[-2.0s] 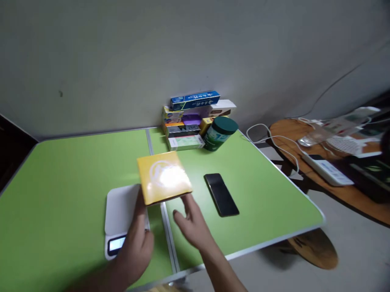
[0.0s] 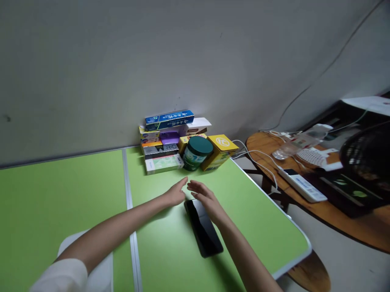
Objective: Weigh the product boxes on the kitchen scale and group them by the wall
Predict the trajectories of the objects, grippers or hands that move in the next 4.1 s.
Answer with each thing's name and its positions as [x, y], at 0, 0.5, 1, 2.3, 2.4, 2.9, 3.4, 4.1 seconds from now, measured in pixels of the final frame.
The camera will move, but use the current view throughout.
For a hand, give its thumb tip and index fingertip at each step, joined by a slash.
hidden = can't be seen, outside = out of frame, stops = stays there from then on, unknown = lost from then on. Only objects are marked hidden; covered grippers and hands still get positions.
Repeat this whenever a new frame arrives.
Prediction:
dark green lidded jar: [197, 152] [197, 152] [197, 152] [99, 253] [68, 268] [58, 264] [89, 251] outside
left hand: [186, 198]/[189, 178] [76, 269]/[93, 238] [156, 208]/[161, 194] outside/[77, 218] outside/[46, 231] outside/[24, 233] outside/[50, 253] outside
right hand: [192, 194]/[189, 183] [116, 275]/[115, 248] [170, 198]/[174, 183] outside/[59, 238] outside/[24, 256] outside/[25, 244] outside/[85, 244] outside/[2, 163]

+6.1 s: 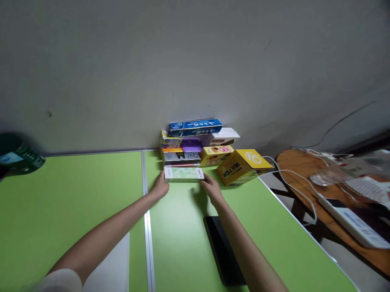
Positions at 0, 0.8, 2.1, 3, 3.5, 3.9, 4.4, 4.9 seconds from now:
pale green and white toothpaste box: [183, 174] [104, 253] [101, 187] [66, 158] [63, 158] stops
left hand: [170, 185]/[169, 167] outside/[66, 255] [63, 220]/[70, 191] [57, 173]/[45, 162] [58, 176]/[54, 163] [119, 213]/[131, 189] [172, 176]/[165, 157] [170, 173]/[164, 155]
right hand: [201, 181]/[198, 172] [133, 285]/[136, 243] [121, 207]/[127, 184] [81, 170]/[84, 156] [83, 170]/[83, 159] [135, 205]/[125, 190] [202, 169]/[201, 157] [196, 166]/[197, 154]

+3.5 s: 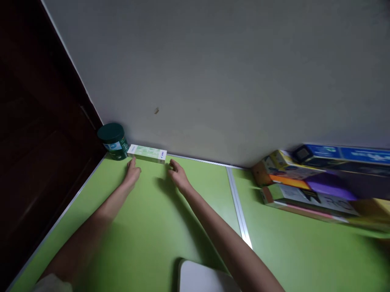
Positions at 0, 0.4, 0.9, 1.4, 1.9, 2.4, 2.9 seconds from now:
silver toothpaste box: [311, 199] [311, 199] [311, 199] [315, 201] [249, 290] outside outside
left hand: [143, 172]/[138, 157] [240, 269]/[246, 231] [311, 233]/[286, 191] [303, 225]/[282, 187] outside/[199, 267] outside outside
right hand: [168, 174]/[166, 160] [285, 280]/[258, 241] outside/[383, 219] [379, 237]/[366, 208] outside outside outside

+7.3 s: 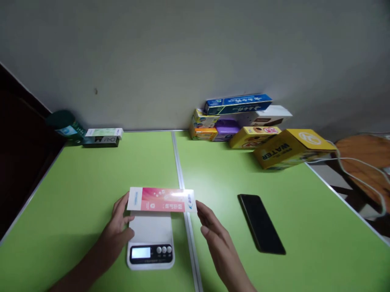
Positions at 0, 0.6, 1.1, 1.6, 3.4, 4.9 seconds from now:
pink and white toothpaste box: [161, 200] [152, 213] [152, 213] [152, 212] [106, 131] [107, 130]
left hand: [131, 227]/[130, 193] [110, 239]/[105, 207] [107, 244]/[107, 214] [122, 251]/[121, 217] [97, 144]/[92, 132] [281, 168]/[281, 144]
right hand: [202, 224]/[196, 203] [211, 229]/[204, 213] [204, 229]/[198, 214] [183, 229]/[183, 213] [121, 139]/[122, 130] unknown

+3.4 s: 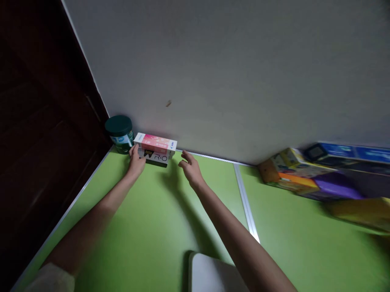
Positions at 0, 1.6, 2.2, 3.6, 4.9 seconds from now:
tall yellow WATER box: hidden outside outside outside [102, 156]
left hand: [146, 159]/[143, 144] outside outside outside [81, 158]/[93, 154]

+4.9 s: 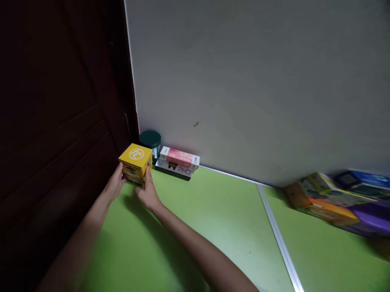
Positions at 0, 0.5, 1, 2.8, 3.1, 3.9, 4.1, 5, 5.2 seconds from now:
left hand: [121, 163]/[128, 160] [128, 159]/[131, 157] [129, 159]/[132, 158] outside outside/[334, 275] outside outside outside outside

